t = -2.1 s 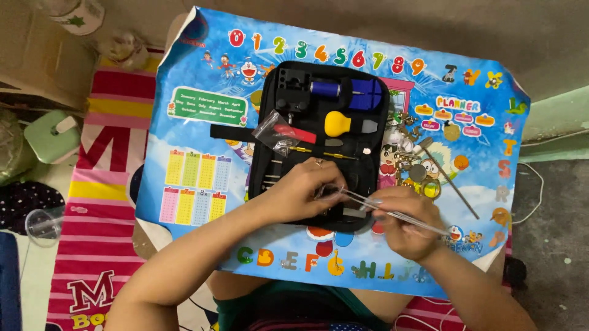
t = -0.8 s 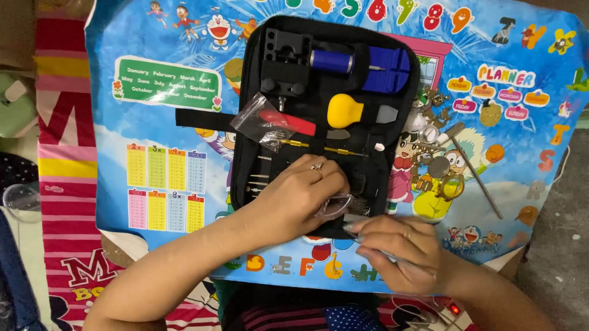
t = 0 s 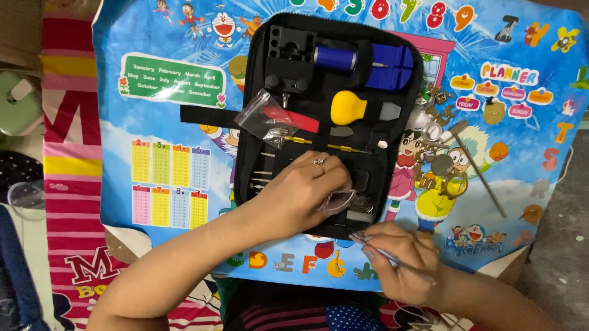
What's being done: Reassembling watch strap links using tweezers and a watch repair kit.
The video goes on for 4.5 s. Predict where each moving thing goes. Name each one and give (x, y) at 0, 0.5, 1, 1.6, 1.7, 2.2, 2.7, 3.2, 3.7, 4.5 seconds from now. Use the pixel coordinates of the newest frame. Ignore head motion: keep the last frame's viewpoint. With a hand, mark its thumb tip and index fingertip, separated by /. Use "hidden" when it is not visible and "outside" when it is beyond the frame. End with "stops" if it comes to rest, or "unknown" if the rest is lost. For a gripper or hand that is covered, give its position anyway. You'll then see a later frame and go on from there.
metal tweezers: (390, 257) (384, 254) (413, 249) (422, 254) (412, 260) (393, 276) (383, 282) (385, 284) (407, 269) (411, 256)
left hand: (347, 198)/(343, 191) (342, 198)/(343, 191) (346, 205)/(344, 201) (350, 208)/(341, 201) (350, 207)/(343, 201) (352, 205)/(343, 200) (355, 208)/(340, 203) (348, 224)/(341, 211) (343, 220)/(337, 208) (349, 222)/(339, 212)
right hand: (369, 251)/(370, 237) (360, 247)/(362, 235) (398, 249)/(391, 239) (386, 244)/(383, 244) (381, 249)/(373, 250) (371, 257)/(366, 261) (355, 268)/(368, 268) (361, 262)/(372, 263) (379, 257)/(373, 255) (381, 245)/(380, 245)

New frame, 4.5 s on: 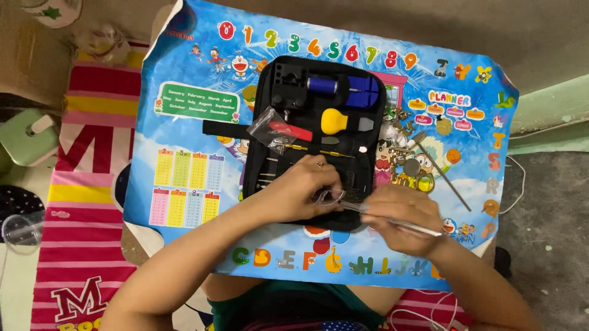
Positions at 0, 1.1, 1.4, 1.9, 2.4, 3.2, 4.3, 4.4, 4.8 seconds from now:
metal tweezers: (390, 219) (397, 218) (407, 199) (389, 220) (383, 215) (386, 199) (416, 188) (400, 187) (397, 188)
right hand: (366, 214)/(366, 213) (376, 221)/(373, 218) (390, 199)/(387, 200) (366, 213)/(364, 221) (368, 207)/(370, 216) (371, 193)/(370, 202) (401, 183)/(395, 189) (388, 182)/(383, 189) (382, 180)/(380, 188)

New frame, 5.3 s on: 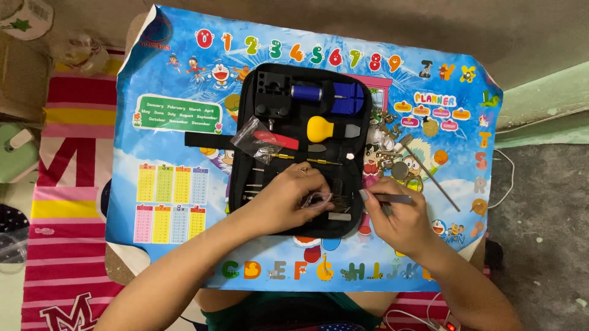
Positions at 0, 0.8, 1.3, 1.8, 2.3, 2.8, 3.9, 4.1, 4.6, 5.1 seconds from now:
metal tweezers: (381, 198) (377, 217) (377, 212) (380, 209) (377, 216) (387, 201) (393, 206) (393, 208) (400, 192) (381, 202)
small clear plastic bag: (317, 200) (318, 201) (302, 180) (309, 185) (315, 198) (307, 186) (309, 189) (312, 194) (311, 193) (309, 187)
left hand: (330, 207)/(324, 201) (329, 208)/(322, 202) (326, 181)/(326, 183) (329, 194)/(327, 184) (330, 206)/(326, 198) (327, 199)/(324, 193) (329, 200)/(327, 194) (330, 202)/(328, 197) (331, 203)/(329, 197) (331, 197)/(330, 191)
right hand: (365, 189)/(364, 197) (365, 220)/(362, 218) (356, 207)/(353, 211) (359, 203)/(356, 208) (362, 217)/(358, 213) (363, 197)/(363, 202) (370, 204)/(368, 210) (383, 209)/(379, 208) (386, 189)/(382, 192) (362, 197)/(357, 202)

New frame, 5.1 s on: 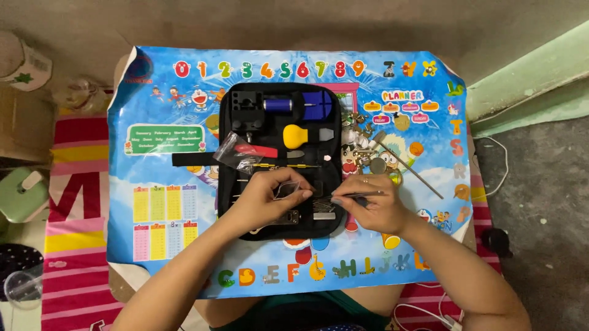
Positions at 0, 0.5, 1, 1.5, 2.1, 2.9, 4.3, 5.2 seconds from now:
metal tweezers: (354, 195) (360, 189) (359, 195) (368, 195) (370, 184) (356, 202) (354, 201) (367, 186)
right hand: (336, 192)/(333, 198) (342, 188)/(339, 193) (341, 194)/(338, 201) (349, 198)/(345, 203) (357, 189)/(354, 191) (336, 196)/(336, 201) (335, 195)/(333, 198) (356, 186)/(351, 188)

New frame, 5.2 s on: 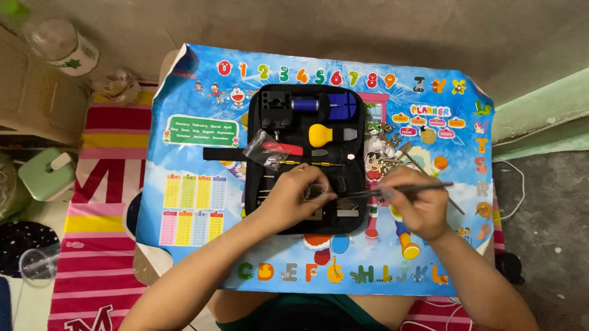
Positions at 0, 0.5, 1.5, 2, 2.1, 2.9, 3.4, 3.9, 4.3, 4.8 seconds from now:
metal tweezers: (394, 190) (385, 191) (383, 190) (396, 191) (395, 199) (383, 191) (387, 192) (371, 195) (392, 183) (384, 188)
small clear plastic bag: (315, 191) (305, 182) (312, 183) (316, 189) (319, 195) (315, 187) (321, 195) (324, 199) (319, 191) (319, 192)
left hand: (331, 196)/(325, 192) (334, 192)/(323, 186) (337, 193)/(331, 189) (337, 196)/(332, 192) (338, 200)/(333, 194) (336, 196)/(331, 193) (339, 204)/(337, 198) (340, 207)/(338, 201) (339, 201)/(337, 195) (340, 201)/(337, 196)
right hand: (383, 190)/(377, 191) (366, 189)/(364, 195) (365, 189)/(359, 192) (379, 194)/(374, 196) (382, 201)/(378, 202) (368, 190)/(362, 194) (385, 194)/(378, 194) (366, 199)/(362, 197) (372, 182)/(371, 184) (367, 184)/(364, 187)

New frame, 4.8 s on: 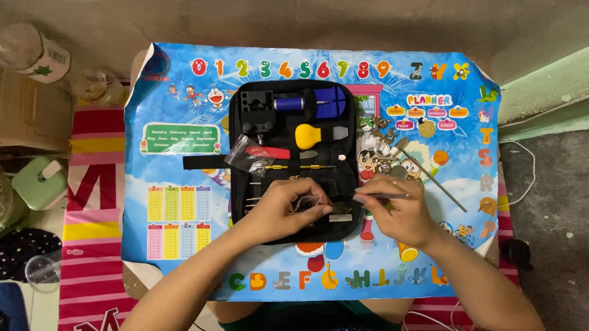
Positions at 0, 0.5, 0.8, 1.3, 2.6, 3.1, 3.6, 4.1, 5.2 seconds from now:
metal tweezers: (377, 195) (377, 206) (387, 188) (373, 201) (369, 202) (389, 209) (373, 200) (376, 197) (372, 205)
right hand: (359, 191)/(355, 194) (363, 209)/(361, 207) (371, 188)/(367, 194) (355, 200)/(352, 205) (349, 200)/(346, 203) (375, 210)/(369, 211) (356, 199)/(352, 202) (363, 197)/(355, 200) (356, 206)/(354, 207)

